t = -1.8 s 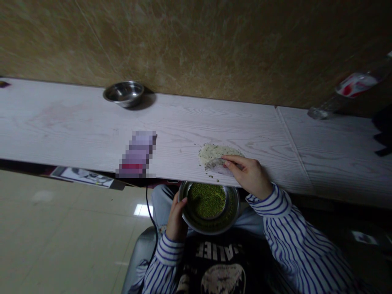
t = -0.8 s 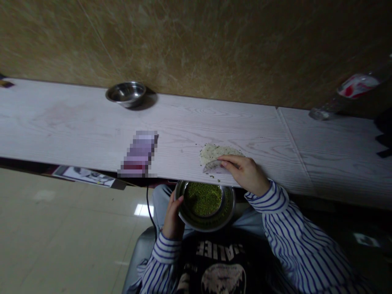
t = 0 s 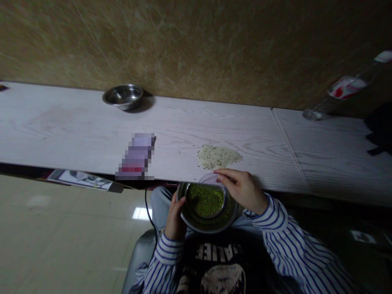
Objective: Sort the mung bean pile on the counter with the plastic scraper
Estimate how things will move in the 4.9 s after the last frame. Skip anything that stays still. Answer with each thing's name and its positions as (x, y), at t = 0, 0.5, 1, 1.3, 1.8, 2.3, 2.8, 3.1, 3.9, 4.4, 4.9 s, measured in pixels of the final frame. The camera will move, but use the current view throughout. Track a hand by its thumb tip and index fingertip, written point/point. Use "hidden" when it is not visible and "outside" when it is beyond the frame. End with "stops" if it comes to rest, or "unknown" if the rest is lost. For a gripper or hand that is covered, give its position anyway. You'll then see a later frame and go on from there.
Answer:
clear plastic scraper: (209, 179) (203, 178) (221, 175) (234, 175) (251, 171) (252, 167) (253, 167) (252, 166) (251, 164) (232, 135) (199, 131)
steel bowl of green mung beans: (207, 207) (198, 204) (203, 212) (209, 215) (212, 213) (212, 210) (211, 211) (212, 210) (210, 210) (205, 207) (201, 204)
left hand: (184, 195)/(185, 184) (176, 198)/(177, 186) (179, 207)/(180, 195) (184, 206)/(186, 193) (189, 203)/(189, 191) (189, 202)/(189, 190) (187, 207)/(187, 192) (188, 206)/(188, 190) (189, 205)/(188, 188) (183, 203)/(182, 187) (178, 202)/(177, 188)
right hand: (220, 174)/(212, 171) (210, 173)/(202, 170) (232, 171)/(224, 166) (245, 173)/(239, 167) (257, 166)/(252, 161) (259, 163)/(255, 158) (260, 163)/(256, 157) (258, 164)/(257, 155) (255, 164)/(256, 156) (231, 133)/(231, 127) (202, 130)/(197, 126)

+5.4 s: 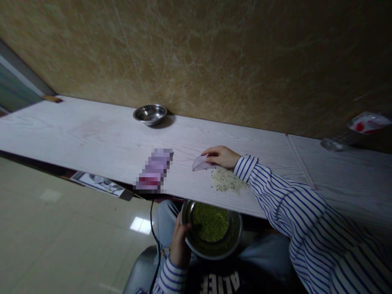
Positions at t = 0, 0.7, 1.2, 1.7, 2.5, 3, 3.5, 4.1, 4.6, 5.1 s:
clear plastic scraper: (201, 163) (196, 180) (199, 187) (226, 177) (220, 187) (220, 188) (224, 192) (220, 192) (222, 188) (219, 192)
right hand: (206, 160)/(199, 157) (201, 175)/(192, 174) (204, 179)/(195, 178) (232, 177)/(227, 169) (230, 189)/(223, 180) (230, 190)/(223, 182) (233, 194)/(227, 186) (231, 194)/(224, 186) (232, 190)/(226, 183) (228, 194)/(222, 187)

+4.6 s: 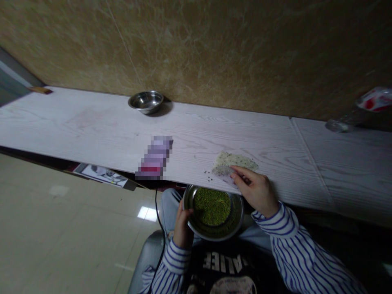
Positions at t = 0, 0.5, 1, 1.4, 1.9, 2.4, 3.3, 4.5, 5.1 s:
clear plastic scraper: (224, 173) (221, 177) (223, 172) (219, 171) (213, 172) (205, 179) (225, 171) (232, 152) (249, 157)
steel bowl of green mung beans: (214, 212) (213, 212) (212, 212) (208, 210) (199, 208) (202, 208) (207, 213) (222, 217) (224, 218)
left hand: (190, 208)/(190, 194) (190, 208)/(190, 193) (189, 209)/(189, 194) (186, 208)/(186, 193) (179, 206)/(177, 189) (181, 205)/(181, 191) (186, 208)/(186, 193) (201, 206)/(201, 193) (204, 208)/(204, 195)
right hand: (234, 174)/(227, 168) (230, 178)/(224, 171) (233, 174)/(228, 167) (228, 172)/(222, 165) (223, 173)/(216, 166) (215, 179)/(208, 173) (231, 176)/(226, 168) (240, 155)/(234, 148) (257, 157)/(251, 149)

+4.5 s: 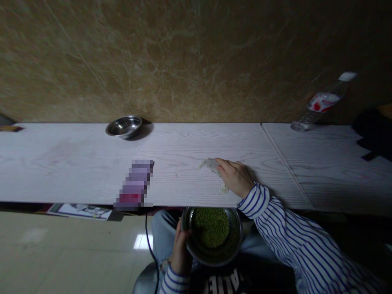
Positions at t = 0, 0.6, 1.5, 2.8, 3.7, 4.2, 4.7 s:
clear plastic scraper: (212, 165) (228, 167) (247, 184) (246, 190) (242, 198) (230, 194) (248, 187)
right hand: (219, 166)/(214, 160) (234, 167)/(229, 159) (253, 183)/(247, 175) (254, 191)/(248, 183) (253, 200)/(246, 193) (241, 194)/(233, 187) (254, 186)/(249, 178)

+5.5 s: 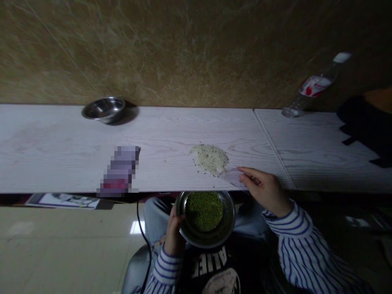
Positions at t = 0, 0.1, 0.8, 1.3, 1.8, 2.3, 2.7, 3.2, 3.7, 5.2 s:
clear plastic scraper: (232, 176) (229, 177) (228, 178) (227, 176) (225, 176) (221, 175) (222, 175) (235, 172) (228, 172) (219, 177)
right hand: (241, 175)/(234, 169) (239, 176)/(232, 170) (238, 177)/(231, 172) (236, 175)/(229, 169) (234, 175)/(227, 169) (230, 173)/(223, 167) (229, 174)/(224, 168) (240, 170)/(235, 164) (236, 170)/(231, 164) (229, 175)/(223, 169)

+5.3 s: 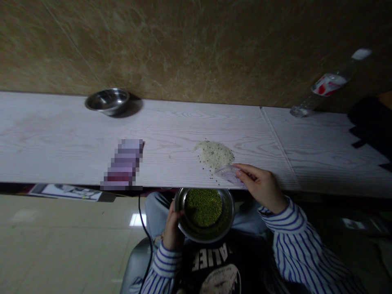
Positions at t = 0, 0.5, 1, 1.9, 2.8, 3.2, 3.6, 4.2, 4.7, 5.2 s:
clear plastic scraper: (228, 173) (224, 174) (224, 173) (237, 170) (229, 171) (226, 175) (228, 172) (224, 174) stops
right hand: (237, 172)/(230, 166) (234, 172)/(227, 167) (233, 171)/(227, 165) (242, 168)/(238, 162) (236, 169)/(230, 163) (236, 173)/(230, 167) (236, 170)/(230, 164) stops

